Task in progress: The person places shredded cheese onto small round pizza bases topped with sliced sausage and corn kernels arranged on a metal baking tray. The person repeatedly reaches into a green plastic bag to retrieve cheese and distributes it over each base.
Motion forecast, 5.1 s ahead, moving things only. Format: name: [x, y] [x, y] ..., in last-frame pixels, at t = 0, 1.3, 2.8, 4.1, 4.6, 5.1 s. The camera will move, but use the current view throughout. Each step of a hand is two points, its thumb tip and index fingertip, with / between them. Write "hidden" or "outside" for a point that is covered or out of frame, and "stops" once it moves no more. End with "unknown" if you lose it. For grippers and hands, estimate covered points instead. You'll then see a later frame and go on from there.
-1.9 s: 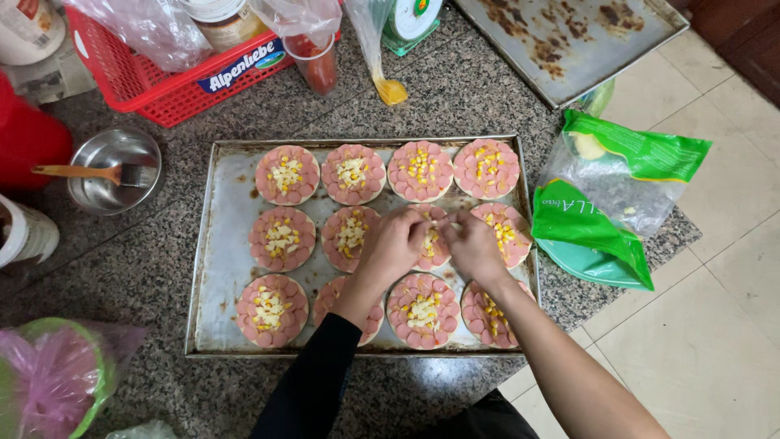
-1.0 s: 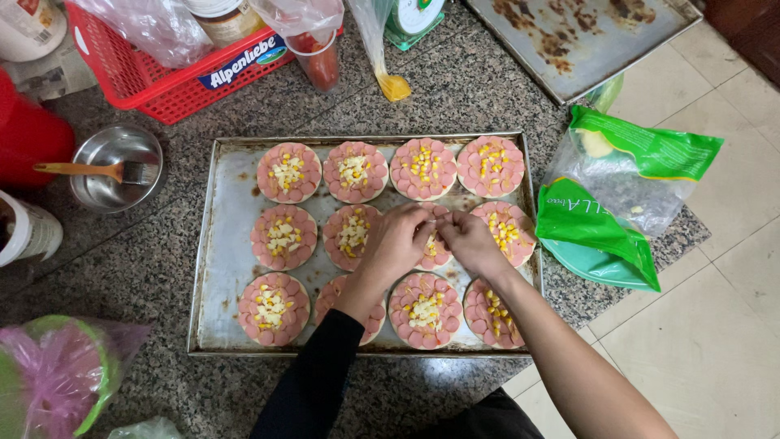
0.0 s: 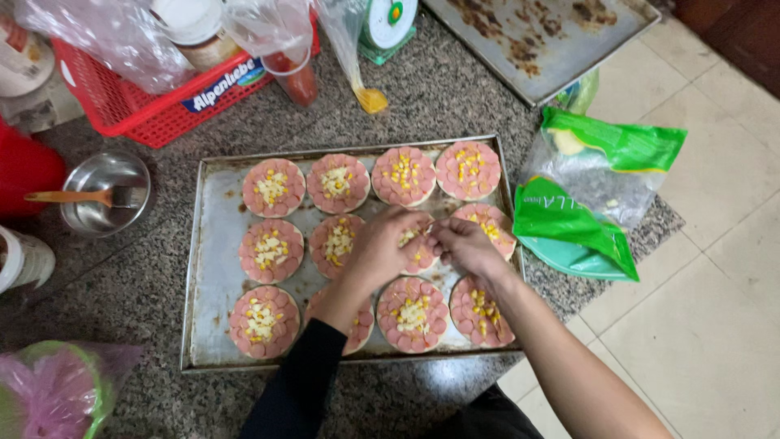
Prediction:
small piece of white cheese: [409, 234] [398, 165] [407, 165] hidden [400, 160] hidden
left hand: [418, 238]/[422, 217] [395, 166]/[392, 159] [393, 167]/[394, 163] [378, 165]/[382, 160] [397, 160]/[397, 150] [384, 162]/[384, 159]
right hand: [434, 231]/[429, 232] [409, 171]/[398, 162] [417, 169]/[417, 167] [410, 160]/[407, 157] [409, 163]/[398, 152] [413, 163]/[409, 161]

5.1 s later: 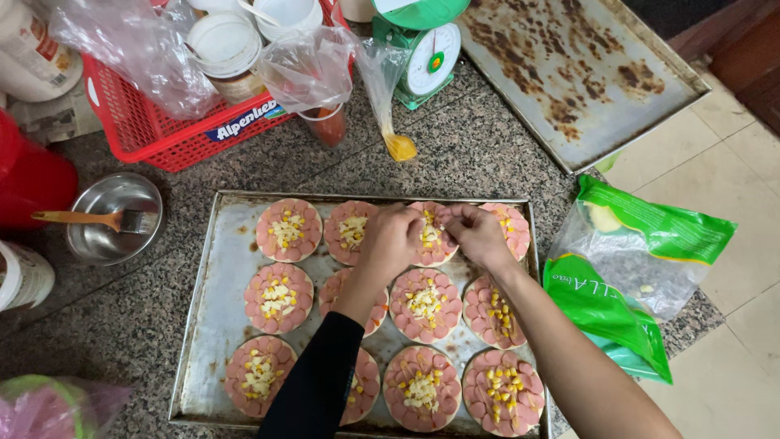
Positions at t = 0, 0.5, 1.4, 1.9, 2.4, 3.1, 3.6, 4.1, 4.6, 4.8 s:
green and clear plastic cheese bag: [628, 270] [628, 270] [628, 270] [628, 270] [628, 270] [628, 270] [628, 270] [638, 262] [621, 254] [612, 259]
left hand: [419, 225]/[418, 222] [418, 242]/[417, 241] [420, 220]/[424, 215] [439, 217]/[441, 211] [412, 226]/[411, 224] [402, 216]/[402, 213] [555, 307]/[558, 303] [586, 318]/[608, 296] [621, 320]/[616, 302] [635, 320]/[629, 302]
right hand: [446, 221]/[441, 217] [445, 217]/[444, 225] [448, 224]/[447, 223] [443, 221]/[442, 224] [450, 221]/[444, 214] [478, 217]/[471, 222] [663, 337]/[640, 329] [658, 325]/[648, 286] [634, 314]/[625, 289] [624, 319]/[616, 308]

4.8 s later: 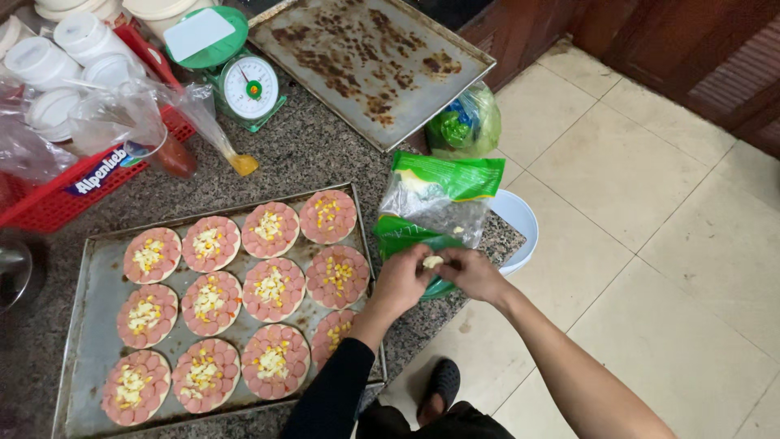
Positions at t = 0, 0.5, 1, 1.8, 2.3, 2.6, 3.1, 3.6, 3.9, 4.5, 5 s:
clump of shredded cheese: [431, 261] [426, 259] [424, 261] [242, 251] [264, 247] [276, 244] [295, 240] [319, 231] [307, 218] hidden hidden
left hand: [435, 267]/[429, 254] [419, 258]/[416, 259] [412, 267]/[419, 247] [232, 256]/[229, 248] [239, 237]/[241, 241] [234, 238]/[234, 238] [224, 234]/[239, 223] [278, 231]/[282, 218] [294, 220]/[297, 213] [295, 213]/[297, 210] [298, 202]/[297, 205]
right hand: [437, 271]/[435, 263] [435, 265]/[442, 265] [440, 264]/[435, 269] [259, 254]/[257, 254] [278, 240]/[275, 237] [280, 241]/[277, 238] [296, 245]/[294, 239] [325, 233]/[320, 228] [323, 226]/[319, 222] [320, 214]/[325, 209] [329, 209]/[321, 205]

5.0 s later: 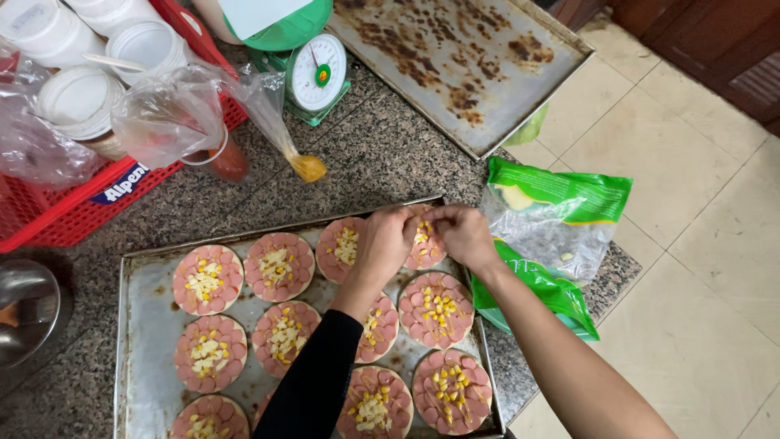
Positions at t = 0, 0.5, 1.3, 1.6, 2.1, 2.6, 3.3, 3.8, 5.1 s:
clump of shredded cheese: [529, 303] [529, 303] [529, 303] [529, 303] [529, 303] [529, 303] [552, 289] [510, 260] [421, 233]
left hand: [415, 217]/[410, 220] [400, 222]/[406, 211] [414, 217]/[419, 217] [412, 219]/[422, 216] [413, 223]/[417, 216] [508, 283]/[514, 274] [551, 295]/[546, 282] [509, 269]/[510, 244] [419, 226]/[419, 222]
right hand: [440, 222]/[428, 216] [432, 219]/[422, 210] [530, 283]/[520, 280] [540, 311]/[525, 296] [560, 309]/[542, 283] [566, 281]/[552, 256] [579, 272]/[564, 249] [517, 236]/[493, 242] [428, 230]/[426, 226]

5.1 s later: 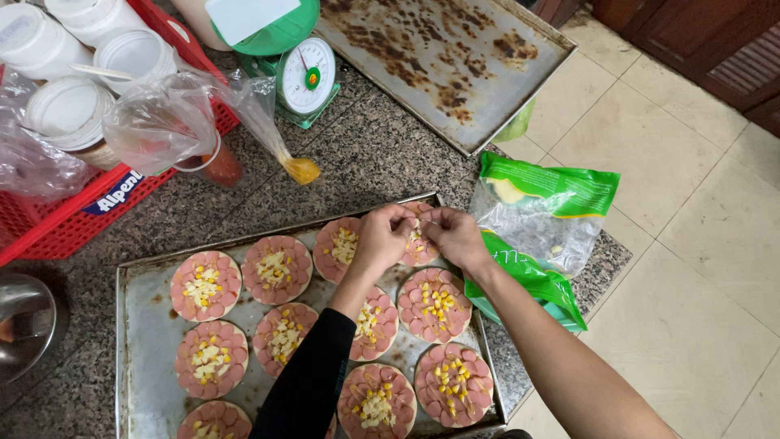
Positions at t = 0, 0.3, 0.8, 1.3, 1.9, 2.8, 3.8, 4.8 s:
left hand: [412, 221]/[412, 217] [411, 219]/[411, 214] [407, 220]/[417, 212] [421, 218]/[423, 212] [404, 218]/[404, 217] [404, 229]/[419, 211] [414, 236]/[415, 233] [410, 221]/[406, 218]
right hand: [421, 225]/[419, 220] [418, 230]/[417, 223] [429, 223]/[429, 228] [423, 221]/[421, 224] [422, 229]/[427, 227] [422, 228]/[415, 215] [446, 214]/[434, 220] [416, 226]/[413, 220]

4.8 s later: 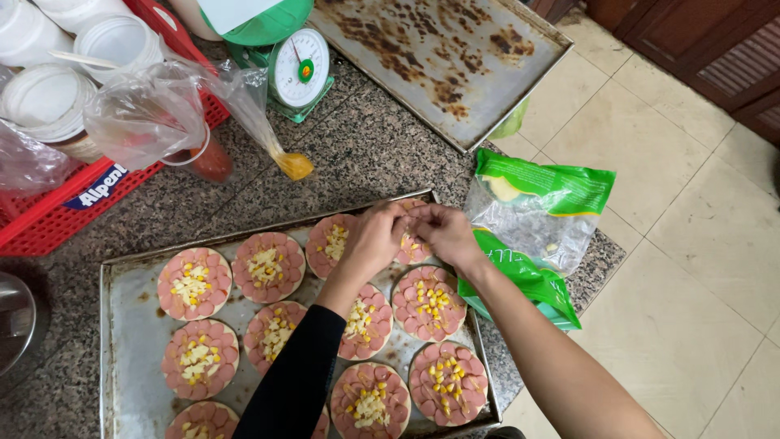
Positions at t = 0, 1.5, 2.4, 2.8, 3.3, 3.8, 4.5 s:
green and clear plastic cheese bag: [534, 233] [534, 233] [534, 233] [536, 227] [554, 231] [568, 245] [606, 256]
left hand: [406, 218]/[401, 216] [398, 230]/[406, 221] [481, 263]/[486, 261] [528, 283]/[528, 282] [527, 275]/[533, 263] [534, 284]/[529, 279] [555, 274]/[563, 250]
right hand: [411, 223]/[408, 217] [467, 214]/[453, 217] [544, 275]/[528, 265] [553, 259]/[537, 246] [555, 271]/[537, 255] [583, 252]/[570, 249] [643, 242]/[649, 236]

